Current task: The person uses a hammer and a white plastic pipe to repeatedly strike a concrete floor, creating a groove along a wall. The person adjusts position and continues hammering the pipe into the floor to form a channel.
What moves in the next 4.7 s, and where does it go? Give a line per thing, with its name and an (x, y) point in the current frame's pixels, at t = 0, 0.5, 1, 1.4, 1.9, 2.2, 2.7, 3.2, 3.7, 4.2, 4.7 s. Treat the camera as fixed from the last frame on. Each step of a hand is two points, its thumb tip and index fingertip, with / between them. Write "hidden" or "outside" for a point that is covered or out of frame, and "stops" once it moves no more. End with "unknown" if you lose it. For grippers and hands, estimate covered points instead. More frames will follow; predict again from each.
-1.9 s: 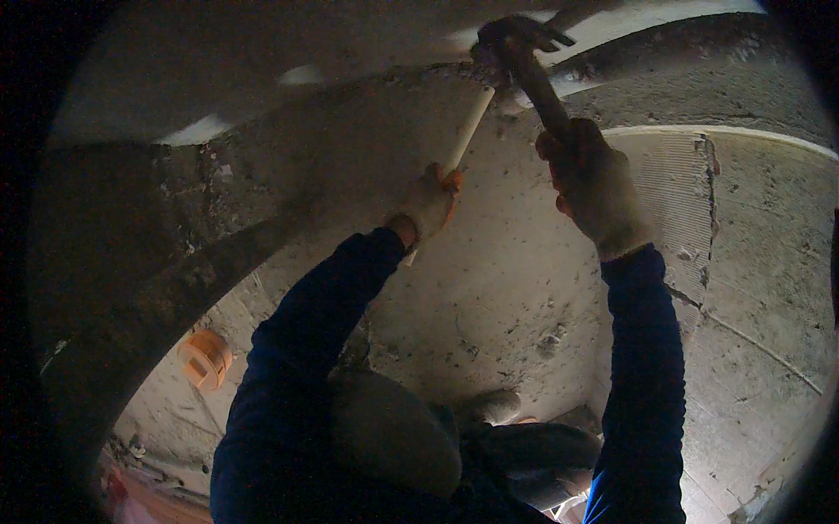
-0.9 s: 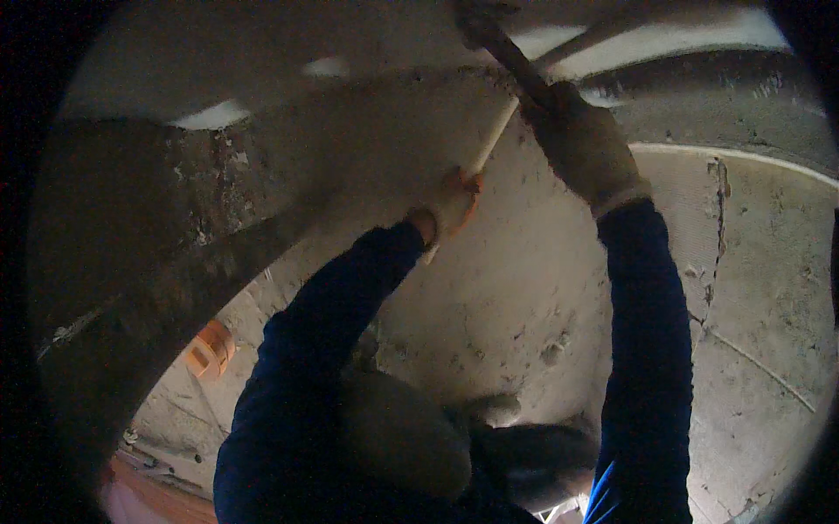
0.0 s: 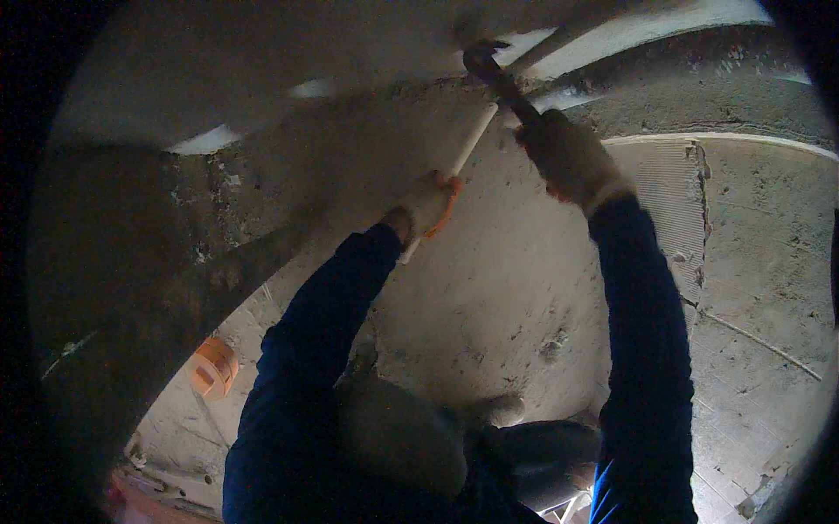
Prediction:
claw hammer: (530, 118) (541, 263) (538, 263) (534, 264) (530, 264) (565, 239) (563, 238) (554, 230) (529, 244) stops
short white plastic pipe: (451, 179) (450, 182) (457, 185) (491, 202) (460, 187) (463, 183) (466, 180) (463, 177) (431, 200) (445, 194) (441, 192)
left hand: (444, 176)/(448, 192) (447, 185)/(463, 199) (468, 178)/(469, 189) (500, 200)/(499, 213) (472, 188)/(469, 195) (476, 183)/(472, 184) (482, 181)/(470, 186) (477, 174)/(472, 185) (460, 191)/(452, 192) (462, 196)/(458, 180) (451, 198)/(448, 200)
right hand: (524, 139)/(533, 141) (528, 255)/(532, 263) (524, 257)/(527, 266) (522, 257)/(524, 266) (526, 243)/(523, 249) (580, 224)/(574, 217) (574, 215)/(564, 209) (557, 204)/(547, 201) (529, 219)/(522, 225) (528, 229)/(524, 234) (524, 231)/(522, 237)

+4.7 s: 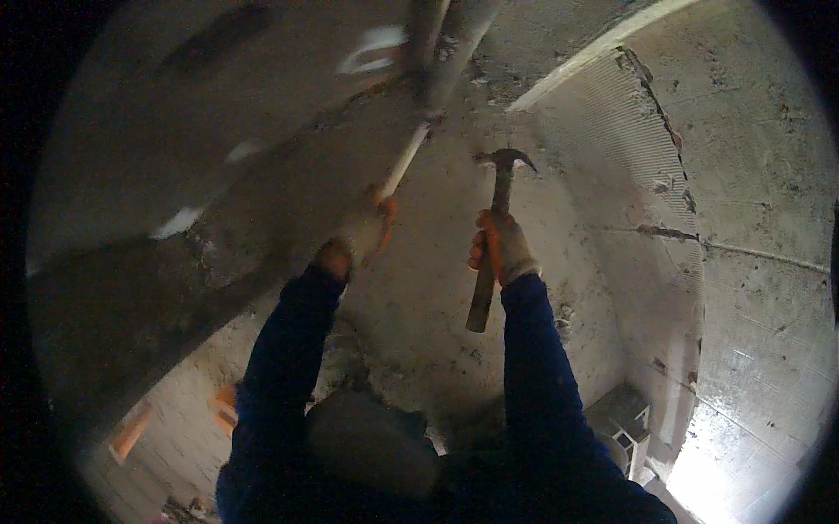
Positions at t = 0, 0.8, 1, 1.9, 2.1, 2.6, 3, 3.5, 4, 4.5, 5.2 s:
claw hammer: (496, 231) (497, 233) (496, 235) (544, 177) (575, 161) (502, 181) (501, 179) (498, 188) (494, 192) (502, 191) (491, 236)
short white plastic pipe: (383, 202) (414, 175) (384, 195) (390, 145) (386, 141) (384, 137) (391, 127) (390, 127) (392, 125) (392, 122) (350, 196)
left hand: (394, 205)/(393, 207) (417, 186)/(416, 180) (396, 198)/(388, 192) (396, 144)/(388, 157) (394, 140)/(388, 154) (397, 131)/(398, 142) (397, 123)/(388, 131) (401, 120)/(388, 128) (406, 126)/(392, 128) (410, 131)/(394, 128) (355, 203)/(352, 178)
right hand: (482, 213)/(484, 220) (482, 215)/(483, 223) (481, 214)/(484, 224) (532, 164)/(534, 156) (564, 144)/(569, 128) (485, 159)/(489, 163) (488, 147)/(490, 158) (490, 158)/(484, 167) (481, 165)/(482, 170) (492, 162)/(492, 169) (477, 215)/(476, 222)

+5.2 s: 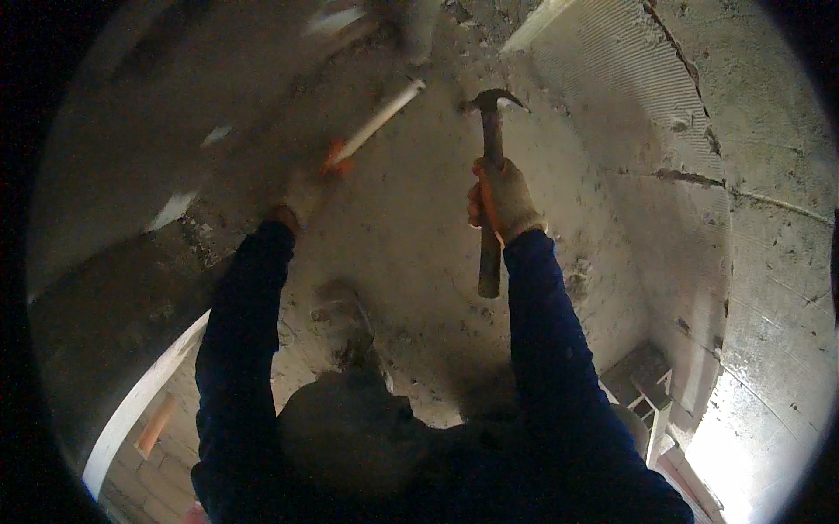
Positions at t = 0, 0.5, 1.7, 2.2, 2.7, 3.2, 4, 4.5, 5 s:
claw hammer: (493, 183) (490, 180) (483, 135) (473, 141) (475, 141) (483, 131) (493, 180) (490, 182) (482, 135)
short white plastic pipe: (341, 156) (366, 101) (365, 91) (364, 87) (363, 87) (366, 93) (365, 123) (356, 98) (354, 94)
left hand: (346, 163)/(342, 138) (370, 96)/(380, 102) (375, 85)/(361, 101) (375, 74)/(366, 94) (376, 86)/(358, 99) (372, 95)/(359, 95) (365, 133)/(354, 116) (362, 107)/(349, 107) (360, 98)/(354, 87)
right hand: (476, 162)/(476, 170) (474, 158)/(478, 167) (484, 102)/(488, 106) (462, 106)/(471, 113) (469, 115)/(473, 120) (468, 108)/(474, 116) (472, 163)/(479, 168) (473, 161)/(479, 168) (471, 119)/(472, 123)

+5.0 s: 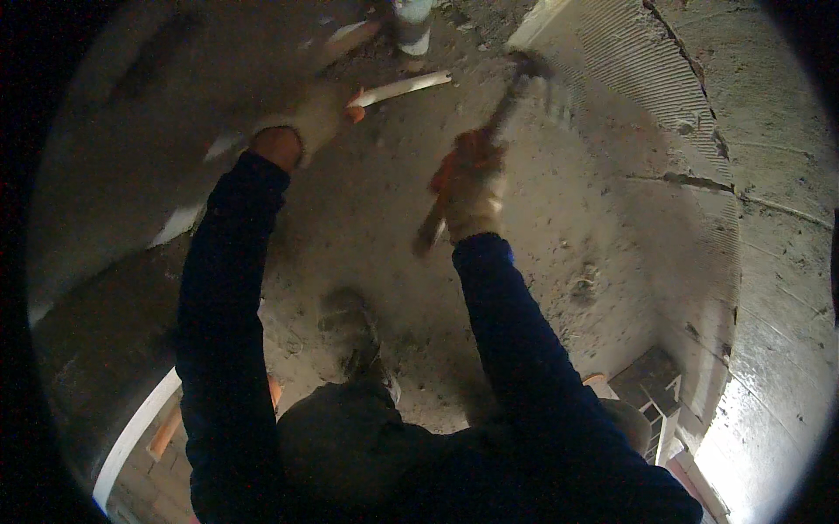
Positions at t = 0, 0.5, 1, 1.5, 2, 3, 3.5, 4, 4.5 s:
claw hammer: (482, 144) (462, 158) (464, 164) (470, 164) (489, 191) (502, 172) (491, 131) (503, 138) (491, 184)
short white plastic pipe: (354, 105) (359, 101) (359, 97) (356, 102) (381, 155) (367, 108) (374, 76) (381, 68) (342, 111)
left hand: (359, 110)/(354, 98) (363, 99)/(355, 90) (364, 98)/(354, 87) (360, 101)/(355, 92) (382, 163)/(381, 145) (371, 112)/(370, 121) (383, 73)/(375, 93) (396, 65)/(380, 76) (350, 110)/(344, 106)
right hand: (470, 129)/(473, 132) (456, 128)/(462, 133) (453, 134)/(455, 141) (454, 143)/(453, 150) (473, 169)/(475, 179) (492, 142)/(500, 146) (488, 97)/(489, 100) (493, 104)/(487, 107) (475, 157)/(477, 161)

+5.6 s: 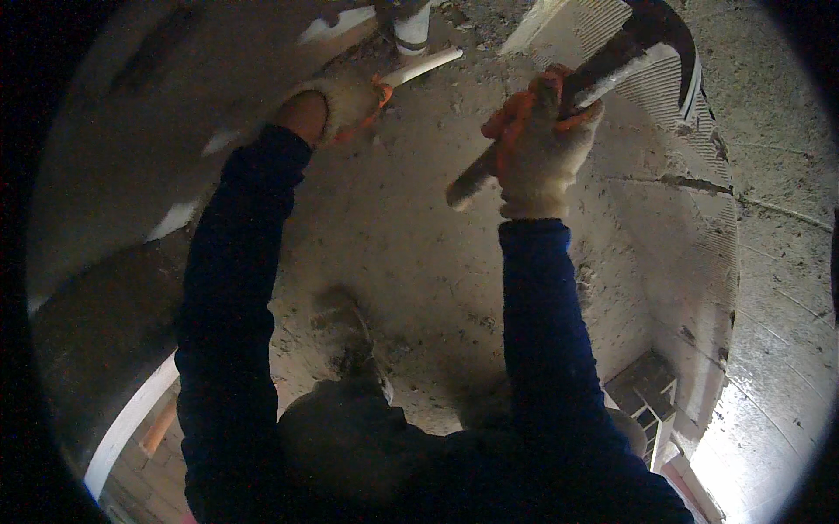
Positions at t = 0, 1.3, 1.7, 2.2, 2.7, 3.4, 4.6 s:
claw hammer: (566, 94) (541, 112) (513, 136) (497, 156) (489, 163) (528, 89) (526, 60)
short white plastic pipe: (380, 86) (373, 81) (376, 78) (373, 85) (365, 95) (374, 85) (370, 92)
left hand: (384, 93)/(379, 111) (379, 90)/(364, 99) (382, 81)/(372, 89) (387, 85)/(373, 98) (374, 93)/(366, 109) (383, 87)/(363, 111) (396, 95)/(371, 112)
right hand: (529, 84)/(540, 87) (526, 92)/(523, 100) (494, 103)/(494, 110) (483, 127)/(485, 135) (468, 141)/(471, 149) (510, 74)/(518, 78) (487, 52)/(492, 60)

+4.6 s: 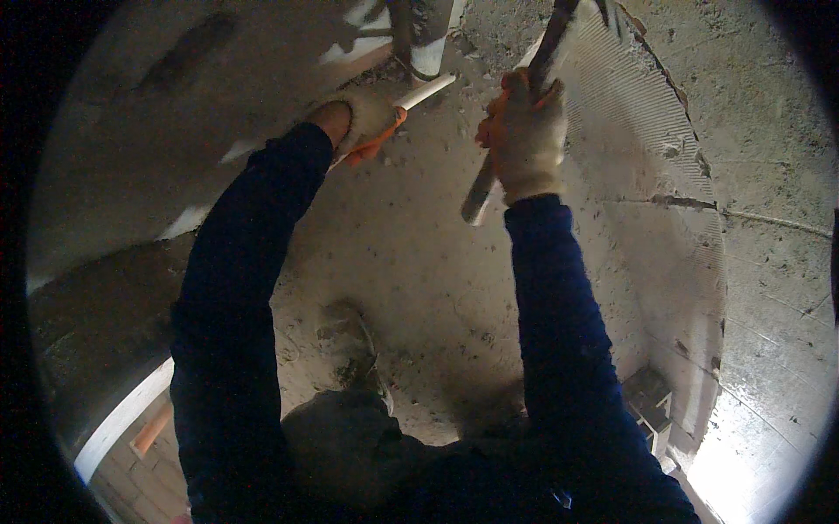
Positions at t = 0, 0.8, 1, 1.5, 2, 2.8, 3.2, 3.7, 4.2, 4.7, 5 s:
claw hammer: (530, 92) (501, 206) (502, 208) (500, 205) (483, 178) (401, 83) (433, 90) (429, 90) (438, 86) (444, 93) (427, 87)
short white plastic pipe: (387, 115) (401, 168) (375, 168) (376, 169) (368, 174) (392, 175) (390, 176) (396, 173) (391, 173) (362, 160) (372, 166)
left hand: (411, 119)/(387, 133) (400, 166)/(398, 164) (377, 166)/(373, 167) (379, 176)/(376, 154) (364, 170)/(374, 169) (383, 175)/(397, 178) (382, 169)/(399, 180) (389, 167)/(409, 177) (384, 168)/(402, 182) (357, 157)/(383, 162) (361, 156)/(382, 166)
right hand: (496, 84)/(500, 91) (484, 189)/(490, 196) (485, 190)/(490, 197) (481, 192)/(487, 198) (465, 179)/(475, 183) (395, 106)/(406, 94) (424, 107)/(440, 104) (417, 103)/(436, 92) (434, 102)/(451, 91) (433, 112)/(452, 112) (414, 104)/(432, 108)

